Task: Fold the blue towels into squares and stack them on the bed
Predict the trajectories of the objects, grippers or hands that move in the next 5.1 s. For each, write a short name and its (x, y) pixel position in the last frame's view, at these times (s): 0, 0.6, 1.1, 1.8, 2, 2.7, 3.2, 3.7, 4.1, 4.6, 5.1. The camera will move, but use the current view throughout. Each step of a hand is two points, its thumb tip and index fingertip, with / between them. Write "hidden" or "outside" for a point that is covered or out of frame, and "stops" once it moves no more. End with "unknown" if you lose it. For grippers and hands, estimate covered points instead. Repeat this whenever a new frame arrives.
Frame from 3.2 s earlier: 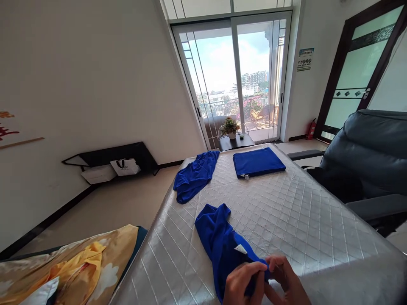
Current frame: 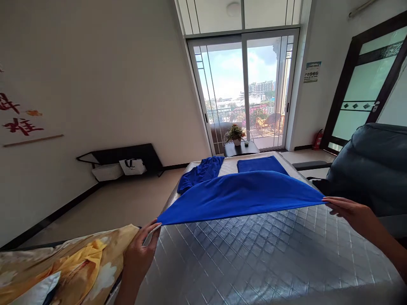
blue towel: (242, 196) (246, 227) (250, 236) (250, 235) (250, 236) stops
left hand: (160, 229)/(161, 225) (168, 278)/(173, 272) (170, 261)/(175, 249) (198, 212)/(198, 205) (195, 211)/(195, 204) (194, 211)/(195, 207) unknown
right hand: (331, 206)/(322, 202) (333, 242)/(328, 239) (322, 236)/(318, 232) (288, 200)/(287, 192) (292, 196)/(291, 190) (298, 192)/(297, 192) (301, 193)/(300, 193) (273, 205)/(272, 196) (286, 200)/(288, 193) (232, 215)/(233, 205) (289, 200)/(291, 192)

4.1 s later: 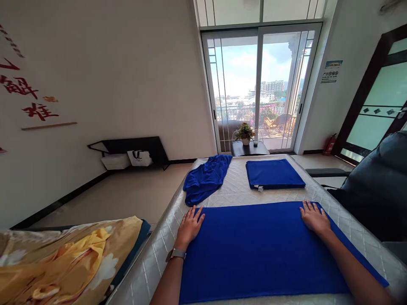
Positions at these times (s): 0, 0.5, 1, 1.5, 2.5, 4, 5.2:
right hand: (301, 209)/(303, 201) (243, 221)/(242, 209) (304, 210)/(306, 200) (304, 209)/(306, 199) (307, 210)/(307, 200) (325, 243)/(327, 227) (328, 249)/(323, 235)

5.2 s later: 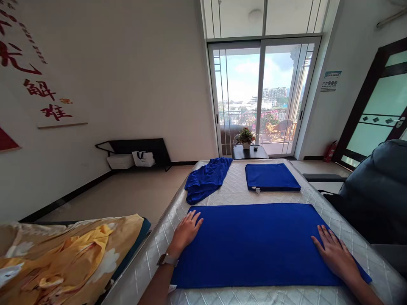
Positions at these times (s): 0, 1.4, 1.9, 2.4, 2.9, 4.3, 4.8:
left hand: (201, 221)/(199, 214) (199, 214)/(197, 206) stops
right hand: (319, 248)/(316, 236) (302, 212)/(305, 203) (302, 212)/(305, 203) (304, 213)/(305, 204) (298, 209)/(298, 202) (302, 212)/(304, 203) (299, 209)/(301, 203)

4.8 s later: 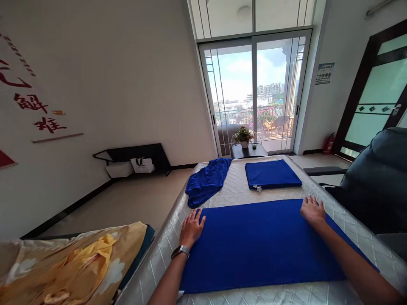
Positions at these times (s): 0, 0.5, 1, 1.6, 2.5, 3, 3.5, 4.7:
left hand: (204, 217)/(202, 209) (204, 217)/(202, 209) (204, 216)/(202, 208) (206, 230)/(207, 219) (205, 247)/(204, 230) stops
right hand: (302, 205)/(303, 198) (254, 219)/(256, 207) (305, 207)/(306, 198) (305, 209)/(306, 199) (231, 247)/(235, 228) (320, 240)/(323, 225) (317, 235)/(317, 221) (307, 204)/(307, 196)

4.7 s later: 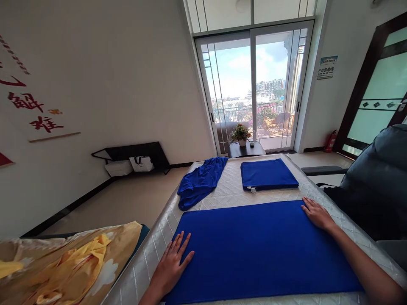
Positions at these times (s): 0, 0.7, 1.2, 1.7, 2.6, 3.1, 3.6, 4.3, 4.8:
blue towel: (253, 249) (252, 246) (254, 245) (250, 249) (204, 262) (213, 255) (204, 263) (253, 264) (258, 233)
left hand: (191, 253)/(190, 234) (358, 301)/(340, 274) (374, 289)/(368, 288) (359, 281)/(357, 272) (148, 304)/outside unknown
right hand: (303, 207)/(303, 198) (309, 199)/(304, 198) (308, 199)/(305, 200) (304, 195)/(304, 196) (186, 211)/(183, 211) (184, 219)/(183, 217) (201, 203)/(202, 201) (295, 192)/(285, 185) (318, 179)/(309, 173)

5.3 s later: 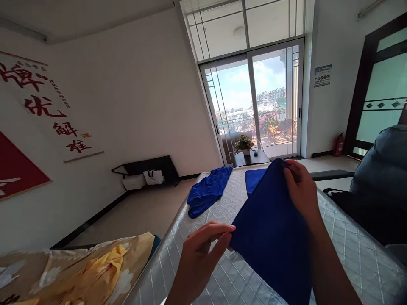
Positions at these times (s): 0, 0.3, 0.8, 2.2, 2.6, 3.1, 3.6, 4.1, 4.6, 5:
blue towel: (275, 237) (251, 238) (242, 245) (242, 247) (240, 249) (239, 264) (233, 196) (243, 240) (244, 248) (245, 252)
left hand: (230, 234)/(232, 233) (209, 254)/(213, 253) (202, 275)/(206, 274) (209, 293)/(206, 284) (187, 287)/(193, 278) (182, 241)/(187, 234) (189, 203)/(191, 199) (208, 271)/(209, 275) (201, 286)/(205, 285) (202, 291)/(205, 289)
right hand: (283, 170)/(284, 161) (230, 212)/(225, 200) (294, 283)/(288, 285) (297, 283)/(290, 273) (312, 285)/(298, 267) (308, 235)/(296, 219) (284, 188)/(280, 182) (291, 268)/(286, 267) (300, 287)/(291, 285) (297, 293)/(293, 292)

